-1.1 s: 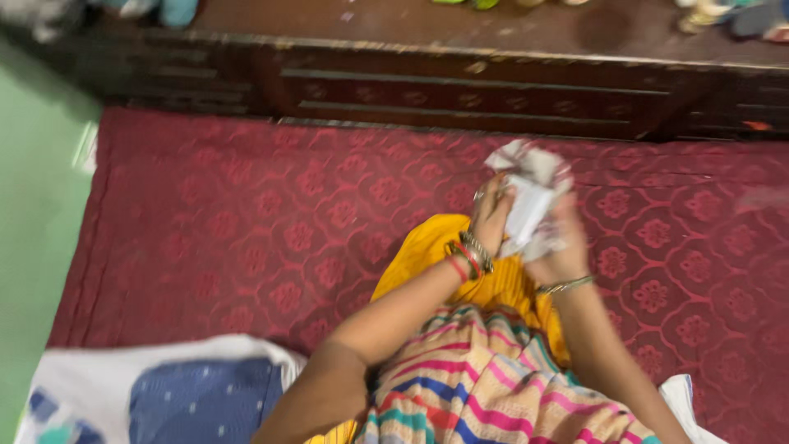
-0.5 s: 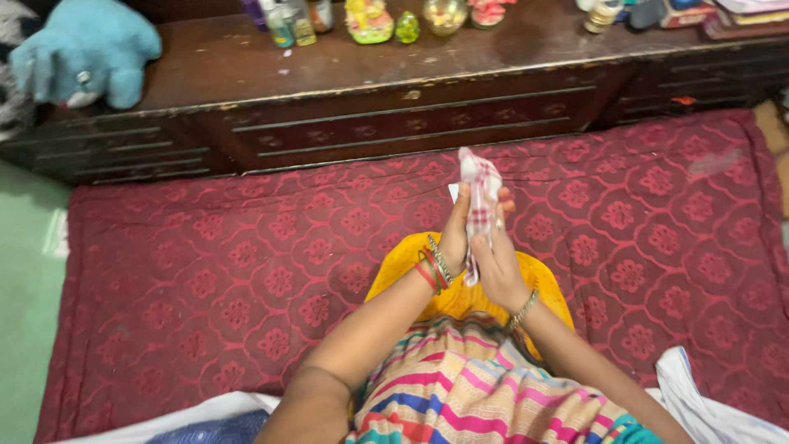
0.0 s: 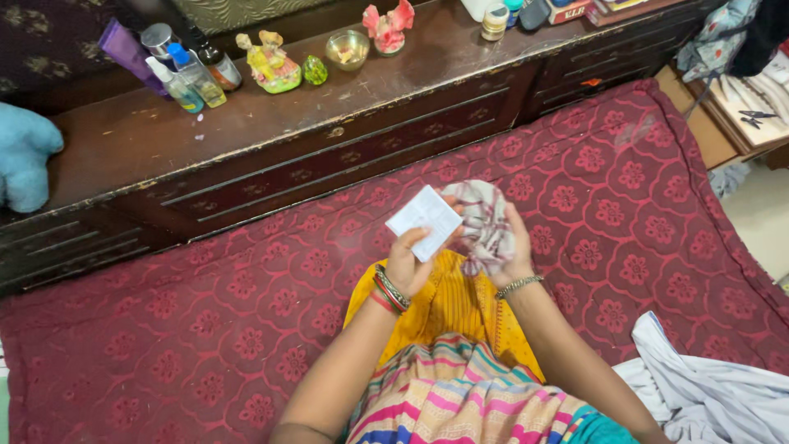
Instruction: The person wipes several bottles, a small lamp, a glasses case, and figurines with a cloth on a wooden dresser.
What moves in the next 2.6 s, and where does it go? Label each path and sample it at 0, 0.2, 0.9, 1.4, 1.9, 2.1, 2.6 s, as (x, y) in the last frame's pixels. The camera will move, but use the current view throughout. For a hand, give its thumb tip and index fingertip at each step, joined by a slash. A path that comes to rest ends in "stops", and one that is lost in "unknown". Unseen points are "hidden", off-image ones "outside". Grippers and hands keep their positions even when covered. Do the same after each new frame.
red and white checked cloth: (483, 226) (483, 192) (447, 6) (435, 15) (432, 26) (457, 10) outside
small flat white box: (425, 222) (437, 196) (416, 69) (413, 79) (406, 62) (410, 66) (411, 76)
left hand: (424, 228)/(437, 196) (421, 187)/(448, 178) (425, 93)/(421, 39) (418, 96)/(417, 47) (420, 76)/(396, 34) (421, 81)/(400, 39) (420, 92)/(402, 49)
right hand: (507, 204)/(476, 200) (503, 186)/(486, 183) (442, 46)/(443, 14) (436, 51)/(439, 20) (451, 47)/(441, 35) (471, 24)/(458, 18) outside

